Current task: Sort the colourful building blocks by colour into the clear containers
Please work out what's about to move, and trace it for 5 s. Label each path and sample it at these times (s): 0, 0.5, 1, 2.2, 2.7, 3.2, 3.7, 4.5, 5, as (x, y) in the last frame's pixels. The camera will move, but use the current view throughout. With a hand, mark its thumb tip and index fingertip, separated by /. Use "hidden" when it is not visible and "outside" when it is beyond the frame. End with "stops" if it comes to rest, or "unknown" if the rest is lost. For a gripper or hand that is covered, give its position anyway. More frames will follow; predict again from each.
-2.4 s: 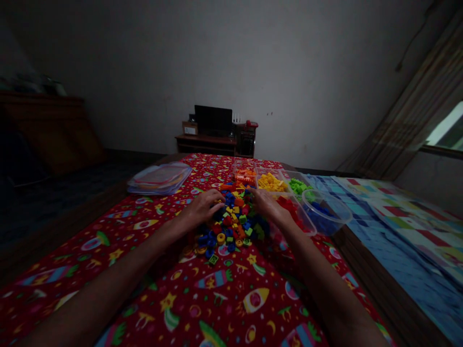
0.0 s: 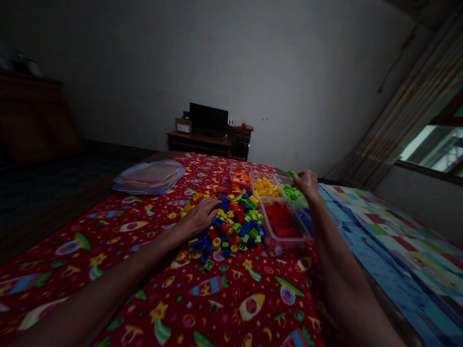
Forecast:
small green building block: hidden hidden hidden hidden hidden (243, 206) (247, 200) (272, 187) hidden
left hand: (217, 210)/(222, 205) (217, 210)/(223, 205) (217, 210)/(223, 205) (217, 210)/(223, 205) (216, 209)/(223, 205) (216, 210)/(223, 205) (237, 236)/(240, 235) (213, 190)/(217, 192) (211, 202)/(216, 203)
right hand: (294, 177)/(294, 182) (258, 194)/(255, 195) (256, 200)/(254, 200) (258, 197)/(256, 200) (256, 215)/(248, 215) (249, 209)/(240, 205) (247, 198)/(253, 211) (267, 191)/(267, 189) (264, 181)/(264, 183)

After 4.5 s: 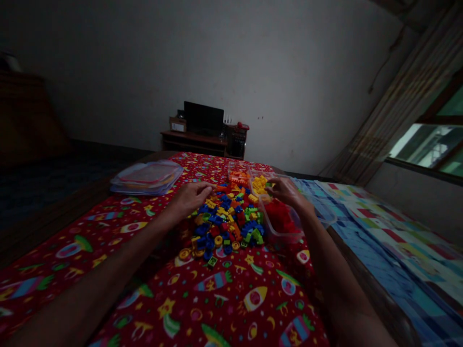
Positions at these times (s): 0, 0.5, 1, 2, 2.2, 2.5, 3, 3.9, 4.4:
left hand: (214, 189)/(216, 191) (211, 201)/(216, 202) (207, 212)/(214, 205) (187, 219)/(194, 213) (182, 212)/(187, 207) (182, 215)/(192, 208) (209, 209)/(215, 202) (202, 208)/(205, 198) (202, 209)/(205, 199)
right hand: (265, 188)/(265, 187) (262, 179)/(263, 181) (235, 202)/(230, 195) (233, 200)/(226, 194) (237, 195)/(228, 192) (251, 190)/(240, 187) (249, 196)/(244, 195) stops

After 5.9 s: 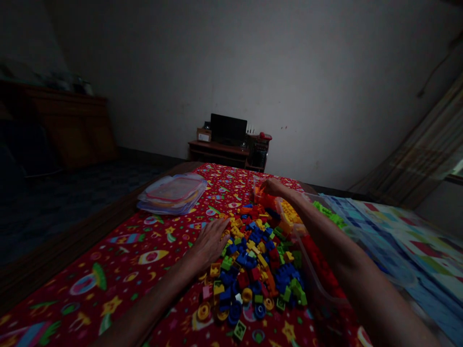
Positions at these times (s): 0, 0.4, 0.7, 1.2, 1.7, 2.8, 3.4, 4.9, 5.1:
long orange building block: (247, 210) (247, 210) (247, 210) (247, 210) (247, 210) (264, 187) hidden hidden hidden
left hand: (226, 235)/(229, 221) (227, 235)/(229, 221) (227, 234)/(229, 222) (226, 235)/(229, 222) (227, 232)/(231, 225) (226, 234)/(227, 234) (235, 230)/(236, 227) (238, 239)/(241, 232) (243, 238)/(245, 220)
right hand: (267, 191)/(259, 187) (269, 189)/(262, 190) (271, 201)/(269, 205) (270, 202)/(266, 208) (267, 203)/(261, 205) (270, 196)/(259, 191) (264, 232)/(257, 230) (255, 245)/(248, 244) (258, 242)/(250, 237)

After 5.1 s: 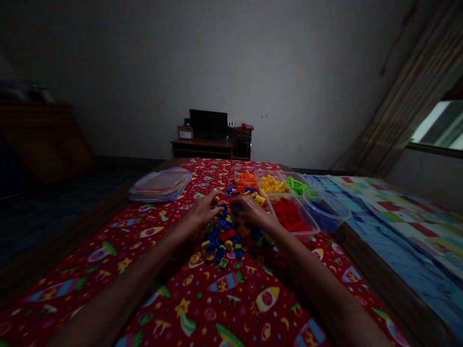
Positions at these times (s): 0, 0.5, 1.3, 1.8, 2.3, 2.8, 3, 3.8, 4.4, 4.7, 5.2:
handful of blue building blocks: (234, 206) (231, 202) (320, 206) hidden hidden hidden hidden hidden hidden hidden hidden
handful of blue building blocks: hidden hidden hidden hidden (244, 203) (240, 207) (239, 208) (231, 210) (229, 208) (234, 204) (241, 196)
left hand: (222, 208)/(224, 195) (227, 203)/(225, 193) (229, 220)/(234, 216) (220, 222)/(223, 223) (210, 208)/(216, 205) (213, 209)/(220, 209) (208, 217)/(219, 218) (215, 219)/(221, 215) (232, 208)/(230, 197) (231, 205)/(230, 192) (225, 203)/(231, 192)
right hand: (236, 211)/(230, 209) (228, 209)/(222, 205) (316, 184)/(314, 183) (248, 217)/(241, 218) (249, 201)/(246, 203) (239, 210)/(236, 208) (238, 212)/(237, 206) (235, 219)/(227, 215) (225, 221)/(226, 217) (230, 215)/(231, 211) (239, 203)/(236, 194)

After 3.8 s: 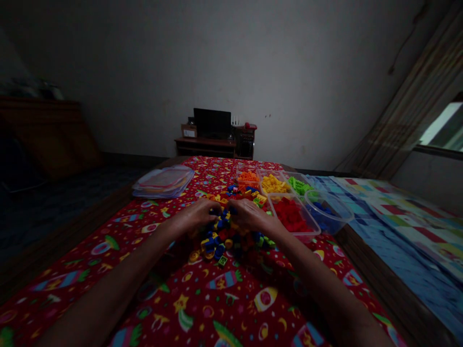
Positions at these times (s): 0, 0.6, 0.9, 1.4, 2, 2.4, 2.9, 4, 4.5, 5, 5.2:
handful of blue building blocks: (231, 208) (230, 206) (235, 203) (242, 195) (323, 202) (325, 209) hidden hidden hidden hidden hidden
handful of blue building blocks: hidden hidden hidden hidden hidden hidden (245, 208) (239, 207) (237, 207) (235, 204) (234, 204)
left hand: (215, 217)/(221, 213) (232, 207)/(231, 196) (232, 203)/(231, 190) (226, 201)/(232, 191) (225, 222)/(232, 217) (216, 226)/(226, 224) (223, 217)/(228, 214) (220, 217)/(220, 216) (227, 208)/(222, 212) (231, 201)/(231, 198) (233, 199)/(234, 195)
right hand: (235, 217)/(228, 213) (226, 219)/(226, 215) (230, 214)/(232, 210) (240, 202)/(237, 193) (322, 195)/(323, 192) (257, 206)/(255, 203) (247, 214)/(240, 206) (239, 214)/(233, 204) (237, 215)/(230, 205) (234, 212)/(228, 204) (234, 212)/(224, 200)

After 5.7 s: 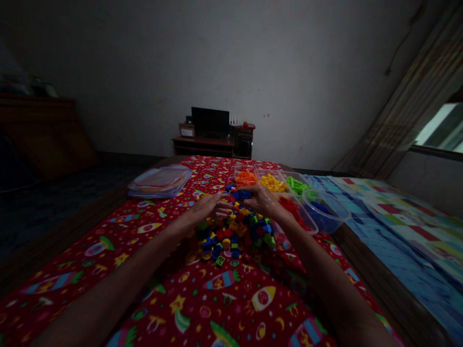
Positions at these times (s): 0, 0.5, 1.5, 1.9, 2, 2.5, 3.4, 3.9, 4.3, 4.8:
handful of blue building blocks: (243, 196) (319, 180) (324, 208) hidden hidden hidden hidden hidden hidden hidden
handful of blue building blocks: hidden hidden hidden hidden hidden (239, 210) (237, 205) (235, 199) (233, 203) (236, 203)
left hand: (226, 192)/(232, 198) (243, 218)/(251, 216) (236, 227)/(239, 217) (218, 214)/(223, 213) (217, 213)/(222, 211) (215, 203)/(218, 199) (217, 216)/(217, 215) (227, 211)/(223, 209) (231, 211)/(226, 212) (236, 206)/(231, 213)
right hand: (244, 202)/(235, 197) (317, 186)/(314, 180) (256, 208)/(250, 206) (245, 217)/(238, 214) (245, 216)/(237, 214) (242, 218)/(236, 212) (238, 209)/(236, 207) (234, 204)/(236, 200) (234, 209)/(232, 205) (232, 213)/(231, 209)

